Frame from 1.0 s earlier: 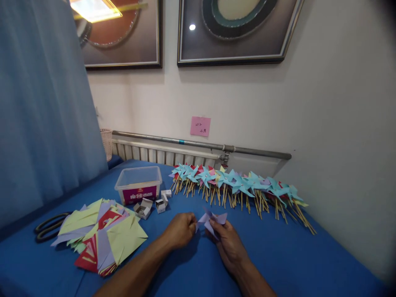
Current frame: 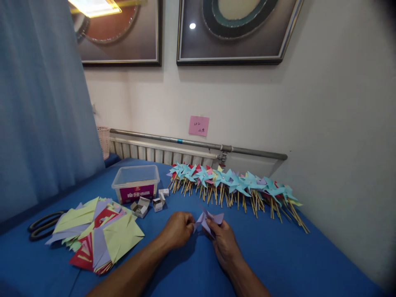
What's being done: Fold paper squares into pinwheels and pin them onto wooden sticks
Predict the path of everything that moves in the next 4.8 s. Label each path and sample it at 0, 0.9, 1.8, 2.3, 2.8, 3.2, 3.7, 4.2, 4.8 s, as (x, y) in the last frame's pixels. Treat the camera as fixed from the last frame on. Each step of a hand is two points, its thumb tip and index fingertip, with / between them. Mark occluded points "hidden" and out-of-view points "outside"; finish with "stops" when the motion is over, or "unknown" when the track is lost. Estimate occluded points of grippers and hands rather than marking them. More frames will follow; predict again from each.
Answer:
purple paper pinwheel: (208, 221) (209, 221) (209, 219) (209, 218) (211, 218) (197, 198) (196, 193) (201, 193) (290, 193)
wooden stick: hidden hidden hidden hidden (200, 230) (189, 224) (192, 221) (197, 216) (292, 215)
left hand: (190, 225)/(194, 230) (190, 225)/(194, 230) (192, 227)/(195, 232) (193, 227)/(194, 232) (195, 233)/(194, 237) (194, 217)/(187, 219) (195, 213)/(189, 219) (199, 214)/(192, 219) (203, 226)/(196, 229)

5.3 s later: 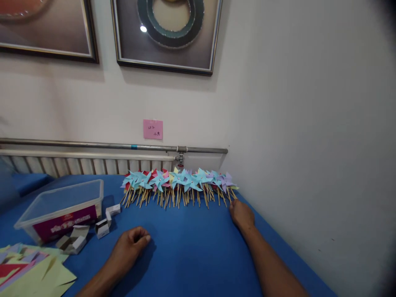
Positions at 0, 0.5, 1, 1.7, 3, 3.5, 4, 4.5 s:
light green paper square: (42, 280) (42, 280) (42, 280) (42, 280) (42, 280) (48, 280) (55, 274) (48, 252)
left hand: (152, 235)/(146, 243) (145, 228)/(139, 235) (109, 219)/(111, 223) (119, 221)/(122, 222) outside outside outside (30, 268)/(37, 267)
right hand: (232, 204)/(231, 206) (233, 204)/(233, 207) (185, 228)/(185, 233) (131, 252)/(132, 263) (133, 250)/(134, 259) (134, 250)/(134, 260) (135, 250)/(135, 259) (134, 246)/(134, 256)

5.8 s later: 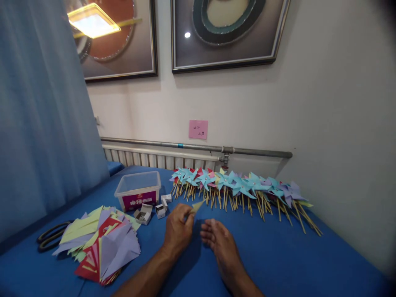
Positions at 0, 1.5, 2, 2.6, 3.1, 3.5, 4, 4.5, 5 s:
light green paper square: (196, 208) (208, 227) (210, 228) (207, 226) (205, 228) (204, 229) (205, 234) stops
left hand: (193, 213)/(195, 218) (194, 219)/(195, 223) (197, 224)/(204, 229) (204, 222)/(200, 226) (203, 225)/(197, 227) (203, 225)/(195, 227) (203, 230)/(197, 231) (200, 230)/(195, 228) (202, 231)/(198, 230)
right hand: (211, 216)/(206, 221) (205, 222)/(204, 221) (209, 219)/(207, 223) (205, 221)/(204, 219) (203, 223)/(201, 221) (202, 223)/(200, 221) (208, 219)/(210, 222) (211, 218)/(204, 225) (204, 222)/(206, 220)

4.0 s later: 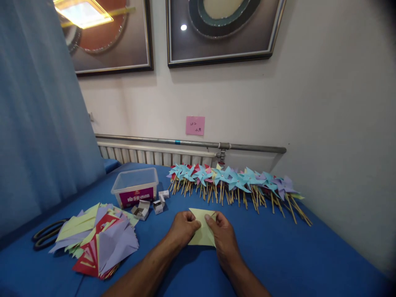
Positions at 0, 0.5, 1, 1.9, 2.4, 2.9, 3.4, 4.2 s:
right hand: (205, 213)/(206, 216) (208, 212)/(201, 218) (201, 215)/(203, 214) (201, 214)/(210, 206) (202, 214)/(208, 210) (203, 215)/(208, 212) (205, 213)/(209, 211) (200, 215)/(199, 216)

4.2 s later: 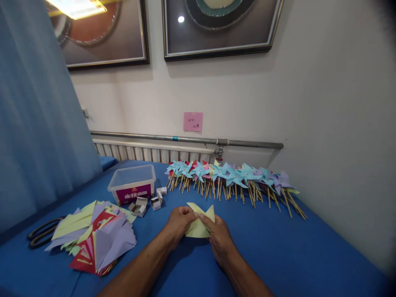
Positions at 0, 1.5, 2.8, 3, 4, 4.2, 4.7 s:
left hand: (202, 214)/(193, 218) (199, 209)/(192, 218) (197, 219)/(195, 220) (196, 218)/(194, 220) (193, 219)/(197, 219) (193, 219)/(196, 218) (195, 214)/(193, 215)
right hand: (198, 211)/(197, 212) (203, 209)/(203, 205) (204, 210)/(206, 211) (203, 211)/(206, 212) (202, 213)/(204, 211) (201, 214)/(204, 212) (203, 212)/(207, 209)

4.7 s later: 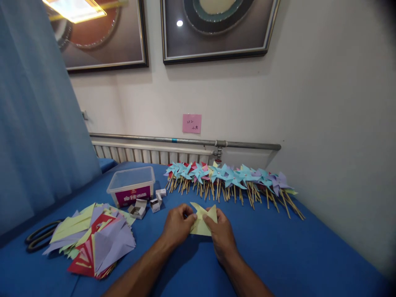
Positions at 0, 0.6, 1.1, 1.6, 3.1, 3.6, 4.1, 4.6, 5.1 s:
light green paper square: (203, 219) (198, 223) (196, 222) (196, 221) (193, 221) (194, 222) (194, 223) (187, 213) (191, 215)
right hand: (202, 213)/(206, 210) (195, 216)/(200, 213) (195, 216)/(199, 214) (195, 216)/(199, 214) (194, 216)/(197, 221) (194, 216)/(200, 207) (195, 216)/(198, 207) (191, 231)/(187, 214) (194, 216)/(195, 225)

